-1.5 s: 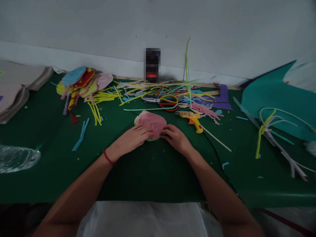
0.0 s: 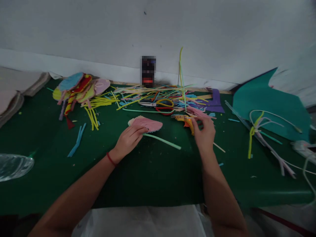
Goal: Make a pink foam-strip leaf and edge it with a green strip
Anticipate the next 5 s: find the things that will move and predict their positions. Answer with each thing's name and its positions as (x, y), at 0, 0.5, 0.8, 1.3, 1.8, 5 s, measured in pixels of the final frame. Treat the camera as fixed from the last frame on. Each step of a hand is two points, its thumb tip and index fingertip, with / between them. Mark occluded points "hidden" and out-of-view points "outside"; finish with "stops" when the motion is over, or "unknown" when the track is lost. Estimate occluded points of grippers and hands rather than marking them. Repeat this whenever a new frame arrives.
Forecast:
pink foam-strip leaf: (146, 124) (147, 126) (145, 126) (143, 126) (140, 122) (137, 122)
light green strip: (161, 140) (163, 138) (165, 140) (165, 136) (163, 132) (160, 132)
yellow hot glue gun: (187, 121) (188, 119) (189, 116) (177, 123) (172, 126) (175, 126)
left hand: (142, 135)/(148, 130) (143, 136)/(148, 132) (141, 137)/(147, 132) (140, 137)/(147, 132) (137, 136)/(143, 131) (135, 133)/(139, 132)
right hand: (192, 120)/(193, 119) (191, 120)/(192, 122) (192, 119)/(193, 121) (171, 132)/(182, 123) (166, 136)/(177, 129) (170, 135)/(175, 133)

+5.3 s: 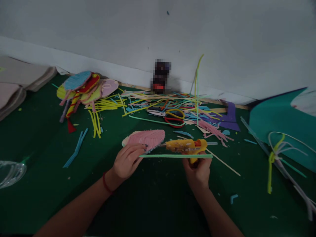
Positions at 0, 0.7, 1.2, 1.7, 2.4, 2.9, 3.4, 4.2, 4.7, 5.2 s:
pink foam-strip leaf: (145, 140) (145, 139) (145, 139) (145, 140) (145, 140) (147, 143) (151, 150) (149, 156) stops
light green strip: (173, 156) (173, 156) (173, 156) (173, 157) (174, 158) (177, 162) (180, 170) (162, 179) (163, 171) (163, 170)
yellow hot glue gun: (188, 147) (190, 146) (191, 145) (192, 143) (194, 142) (204, 137) (203, 142) stops
left hand: (142, 153)/(146, 153) (142, 152)/(146, 153) (142, 153)/(145, 153) (141, 152)/(145, 154) (142, 154)/(146, 155) (144, 157)/(148, 158) (151, 162)/(157, 161) (146, 185)/(149, 177) (148, 176)/(151, 175) (149, 176)/(151, 174)
right hand: (181, 156)/(189, 154) (183, 155)/(193, 153) (185, 154)/(196, 152) (187, 153)/(196, 151) (188, 152)/(197, 150) (195, 145)/(208, 141) (195, 152)/(181, 154) (170, 176)/(170, 178) (170, 169)/(171, 168) (172, 164)/(171, 165)

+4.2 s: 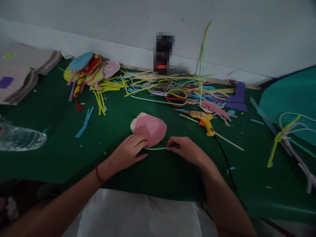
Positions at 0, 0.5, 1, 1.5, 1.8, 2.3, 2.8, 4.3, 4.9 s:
pink foam-strip leaf: (149, 129) (149, 129) (149, 128) (149, 126) (150, 127) (149, 127) (149, 127) (156, 125) (156, 124)
light green strip: (160, 149) (162, 143) (162, 142) (161, 141) (161, 142) (160, 141) (159, 142) (155, 140) (155, 139)
left hand: (146, 153)/(149, 146) (148, 146)/(150, 146) (148, 146)/(151, 145) (157, 139)/(154, 140) (156, 139)/(153, 140) (157, 139)/(161, 136) (157, 139)/(160, 137) (145, 116)/(148, 114) (146, 133)/(146, 132)
right hand: (169, 147)/(168, 149) (168, 142)/(169, 141) (171, 137)/(170, 139) (170, 136)/(170, 138) (170, 135)/(169, 137) (169, 134)/(166, 137) (169, 133)/(167, 136) (167, 137)/(165, 136) (166, 137)/(165, 136)

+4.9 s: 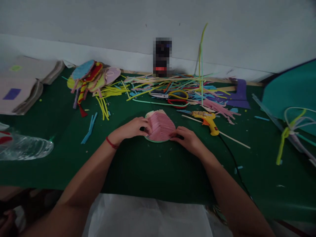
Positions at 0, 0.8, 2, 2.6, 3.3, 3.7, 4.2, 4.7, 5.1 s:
left hand: (150, 136)/(150, 135) (151, 137)/(151, 135) (148, 128)/(150, 131) (151, 133)/(150, 133) (150, 137)/(150, 135) (151, 137)/(150, 134) (152, 137)/(149, 134) (153, 138)/(150, 134) (153, 134)/(150, 134)

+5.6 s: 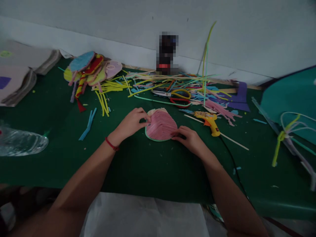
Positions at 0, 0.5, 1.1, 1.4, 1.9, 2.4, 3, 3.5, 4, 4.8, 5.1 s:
left hand: (149, 123)/(150, 123) (151, 131)/(151, 132) (127, 105)/(128, 106) (151, 124)/(152, 124) (155, 133)/(155, 134) (156, 137)/(156, 137) (149, 120)/(148, 121) (126, 104)/(124, 104) (131, 108)/(133, 97) (156, 137)/(155, 135) (156, 135)/(155, 135)

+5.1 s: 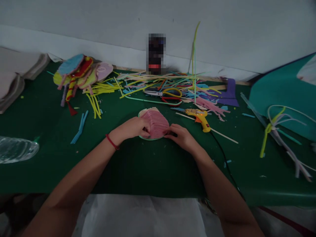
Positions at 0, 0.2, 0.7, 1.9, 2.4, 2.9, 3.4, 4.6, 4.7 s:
left hand: (148, 134)/(147, 135) (150, 134)/(145, 134) (150, 134)/(144, 134) (153, 135)/(147, 135) (157, 135)/(149, 135) (160, 135)/(148, 134) (161, 135)/(148, 134) (164, 134)/(150, 133) (164, 135)/(150, 133)

